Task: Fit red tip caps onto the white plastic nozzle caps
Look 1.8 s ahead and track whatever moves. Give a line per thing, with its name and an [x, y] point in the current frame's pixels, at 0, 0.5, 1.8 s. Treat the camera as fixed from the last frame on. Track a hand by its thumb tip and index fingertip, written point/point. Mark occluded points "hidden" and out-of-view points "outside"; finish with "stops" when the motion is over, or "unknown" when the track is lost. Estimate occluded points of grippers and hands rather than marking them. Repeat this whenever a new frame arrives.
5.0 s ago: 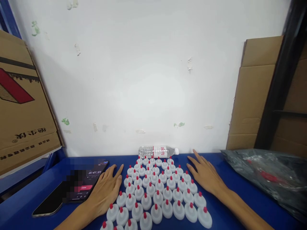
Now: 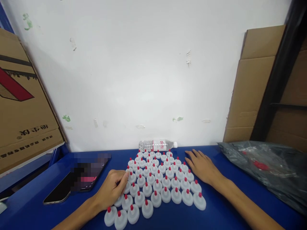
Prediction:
white nozzle cap with red tip: [118, 200] [118, 200] [111, 178]
left hand: [128, 172]/[120, 193] [129, 172]/[120, 196] [113, 154]/[108, 176]

